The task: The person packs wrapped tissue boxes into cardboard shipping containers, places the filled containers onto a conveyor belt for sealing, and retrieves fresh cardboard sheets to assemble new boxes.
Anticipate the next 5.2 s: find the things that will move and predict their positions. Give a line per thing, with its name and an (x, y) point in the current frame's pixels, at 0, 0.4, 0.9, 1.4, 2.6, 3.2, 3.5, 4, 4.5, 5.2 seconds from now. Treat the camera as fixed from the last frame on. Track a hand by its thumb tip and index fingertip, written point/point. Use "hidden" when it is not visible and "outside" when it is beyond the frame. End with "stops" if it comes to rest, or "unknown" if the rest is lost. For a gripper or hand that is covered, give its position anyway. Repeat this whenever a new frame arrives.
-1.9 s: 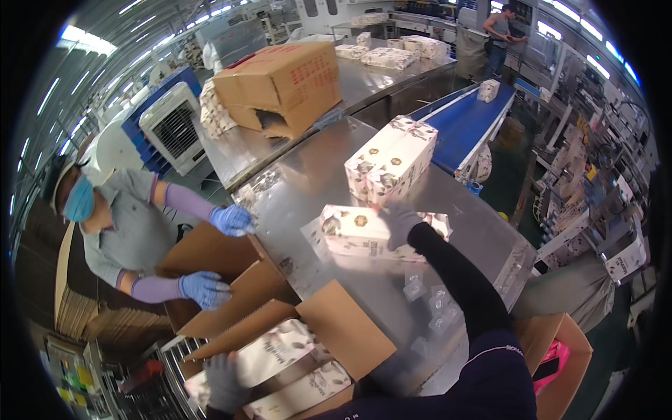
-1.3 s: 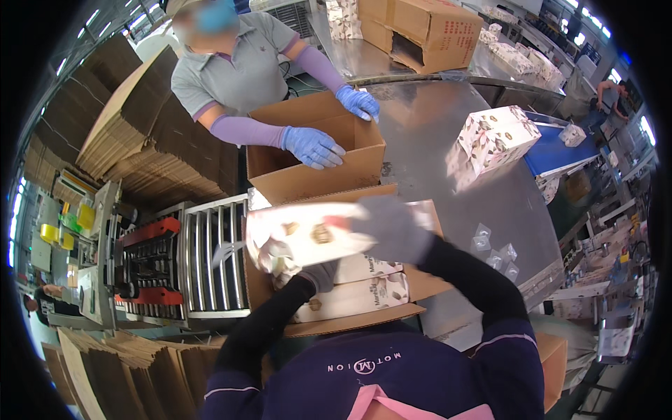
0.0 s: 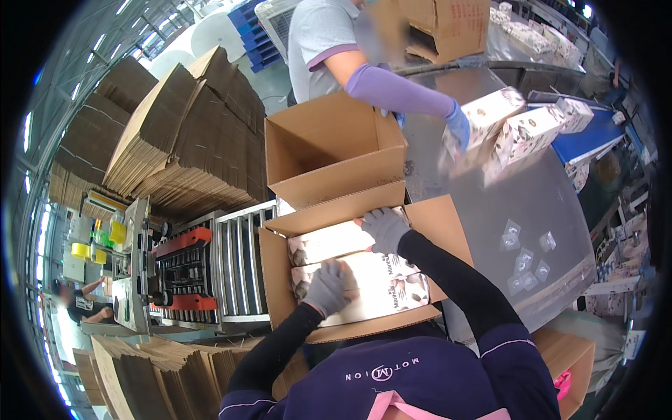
floral wrapped tissue pack: (338, 240) (304, 276) stops
floral wrapped tissue pack: (359, 275) (364, 279) (378, 218) (356, 206) (383, 267) (400, 265) (383, 265) (404, 260) (365, 264) (325, 317)
left hand: (354, 295)/(336, 260) (355, 297)/(344, 257) (358, 231)/(372, 216) (343, 235)/(345, 199) (358, 292)/(354, 234) (398, 291)/(397, 238) (373, 287)/(363, 232) (351, 285)/(343, 235) (328, 287)/(315, 247) (294, 282)/(294, 269)
right hand: (369, 248)/(358, 220) (344, 239)/(329, 233) (407, 269)/(436, 197) (405, 234)/(418, 156) (376, 284)/(375, 244) (396, 252)/(405, 240) (405, 246)/(415, 233) (458, 266)/(458, 254) (437, 293)/(468, 241) (384, 336)/(388, 282)

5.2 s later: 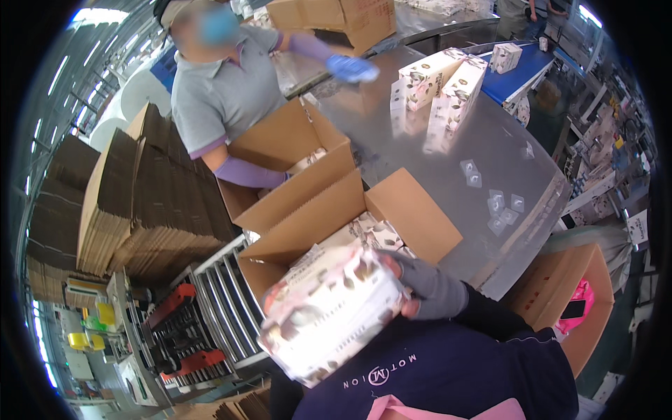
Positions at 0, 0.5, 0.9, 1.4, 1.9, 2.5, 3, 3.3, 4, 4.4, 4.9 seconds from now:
floral wrapped tissue pack: (352, 234) (352, 234) (352, 234) (352, 234) (352, 234) (352, 234) (203, 291) (194, 308) (189, 315) hidden hidden
floral wrapped tissue pack: (331, 313) (217, 284) (301, 259) (322, 258) (332, 251) (340, 266) (274, 300) (254, 312) (246, 307) hidden hidden
brown cardboard shipping box: (341, 247) (341, 247) (341, 247) (341, 247) (341, 247) (341, 267) (251, 305) (232, 320) (214, 329) (215, 317) (159, 321)
left hand: (289, 295)/(285, 283) (277, 316)/(251, 304) (296, 328)/(282, 313) (318, 291)/(294, 254) (322, 267)/(321, 235) (286, 288)/(268, 275) (216, 306)/(216, 301) (245, 304)/(239, 310) (206, 288)/(203, 286) (221, 295)/(214, 286) (186, 297)/(175, 292)
right hand: (394, 307)/(378, 251) (371, 261)/(351, 235) (363, 257)/(353, 242) (352, 223)/(339, 216) (395, 207)/(384, 184) (414, 216)/(419, 191) (324, 274)/(316, 233) (268, 327)/(267, 290) (274, 294)/(276, 258) (297, 282)/(310, 264) (223, 286)/(228, 267)

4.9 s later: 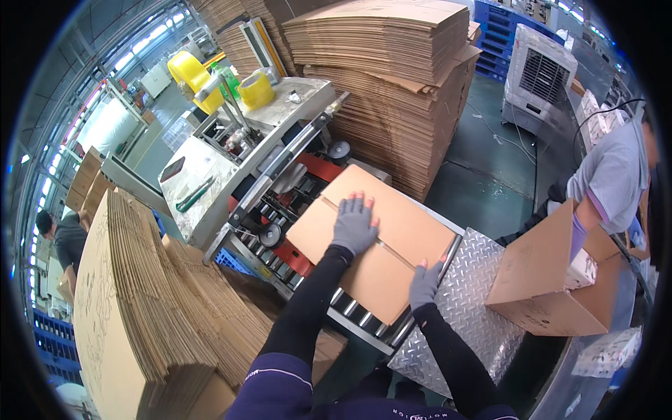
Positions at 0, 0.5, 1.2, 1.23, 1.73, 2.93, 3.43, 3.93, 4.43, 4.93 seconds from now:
brown cardboard shipping box: (371, 241) (317, 195) (292, 311) (292, 311) (292, 311) hidden hidden hidden hidden hidden
green utility knife: (195, 194) (195, 194) (195, 194) (195, 194) (195, 194) (195, 194) (211, 182) (337, 299) outside outside
left hand: (378, 219)/(371, 197) (368, 199)/(360, 183) (140, 399)/(114, 399) (143, 401)/(121, 402) (159, 398)/(125, 396) outside outside (159, 418)/(142, 414) (173, 407)/(141, 391) (127, 390)/(112, 367)
right hand: (425, 263)/(449, 256) (374, 206)/(386, 205) (449, 384)/(449, 375) (450, 387)/(450, 379) (463, 414)/(466, 398) (265, 279)/(260, 257) (195, 206)/(201, 188) (316, 303)/(325, 294) outside outside

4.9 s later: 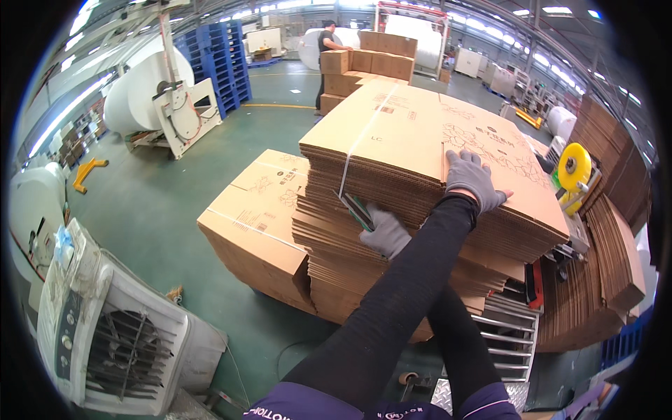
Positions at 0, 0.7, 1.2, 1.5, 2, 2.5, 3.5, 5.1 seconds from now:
green utility knife: (357, 212) (484, 327) (532, 210) (520, 201) hidden hidden (522, 194) (522, 194)
brown cardboard shipping box: (430, 142) (430, 142) (430, 142) (430, 142) (496, 184) (562, 352) outside outside
left hand: (508, 192)/(481, 163) (493, 203)/(476, 173) (494, 214)/(475, 175) (491, 214)/(472, 179) (484, 253)/(472, 212) outside (556, 404)/(562, 379) outside
right hand: (366, 234)/(366, 224) (468, 333)/(472, 337) (521, 211)/(528, 214) (512, 200)/(519, 206) (573, 259)/(579, 234) outside unknown

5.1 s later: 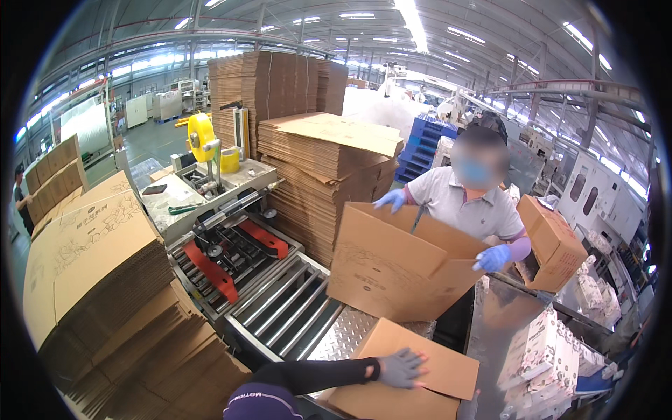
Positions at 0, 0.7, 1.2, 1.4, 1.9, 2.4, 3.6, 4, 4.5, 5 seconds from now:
brown cardboard shipping box: (410, 378) (369, 348) (399, 372) (394, 379) (412, 376) (423, 372) stops
floral wrapped tissue pack: hidden hidden hidden hidden hidden (587, 379) (579, 367) (562, 382) (551, 381) (543, 388)
floral wrapped tissue pack: hidden hidden hidden hidden hidden (600, 361) (600, 361) (600, 361) (600, 361) (571, 378)
left hand: (429, 379)/(435, 360) (284, 333)/(298, 336) (345, 349)/(348, 329) (329, 344)/(339, 332) (339, 344)/(334, 346) (360, 331)/(350, 320) (365, 325)/(344, 312) (418, 328)/(433, 309) (534, 391)/(543, 376) (519, 400)/(532, 390)
right hand: (466, 392)/(473, 384) (454, 391)/(462, 367) (346, 400)/(351, 385) (439, 409)/(472, 387) (451, 398)/(454, 393) (583, 407)/(584, 413) (567, 386)/(578, 384) (551, 383)/(559, 393) (492, 418)/(502, 411) (550, 410)/(565, 398)

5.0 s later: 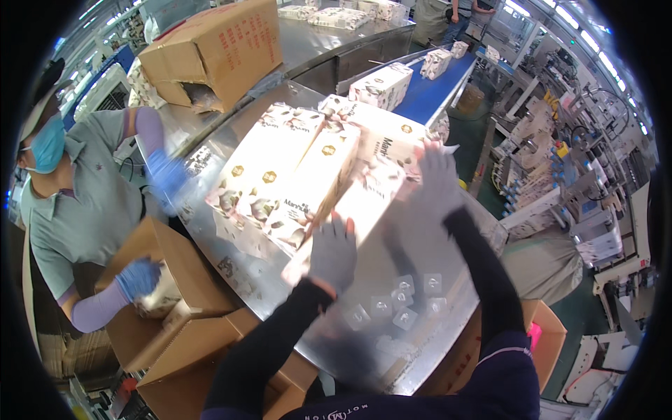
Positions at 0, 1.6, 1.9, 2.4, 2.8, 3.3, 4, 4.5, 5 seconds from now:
floral wrapped tissue pack: (352, 215) (266, 366) (287, 389) (288, 380) (288, 382) hidden hidden hidden hidden
floral wrapped tissue pack: (386, 131) outside (256, 363) (263, 376) (263, 376) (263, 376) hidden hidden hidden
floral wrapped tissue pack: (381, 86) (381, 86) (381, 86) (327, 137) (337, 133) (316, 139) outside outside (267, 418)
floral wrapped tissue pack: (436, 63) (436, 63) (436, 63) (375, 131) (372, 130) (353, 188) (330, 245) outside (222, 389)
left hand: (344, 248)/(343, 218) (279, 406)/(262, 385) (282, 400)/(267, 382) (277, 394)/(265, 380) (288, 348)/(276, 329) (338, 236)/(319, 193) outside/(253, 407) (273, 418)/(263, 399) outside/(253, 391)
right hand: (411, 188)/(415, 158) (210, 417)/(185, 402) (244, 375)/(241, 369) (370, 169)/(379, 151) (373, 156)/(376, 156) (352, 164)/(338, 133) (358, 231)/(358, 204) (236, 404)/(205, 389) (242, 381)/(218, 363)

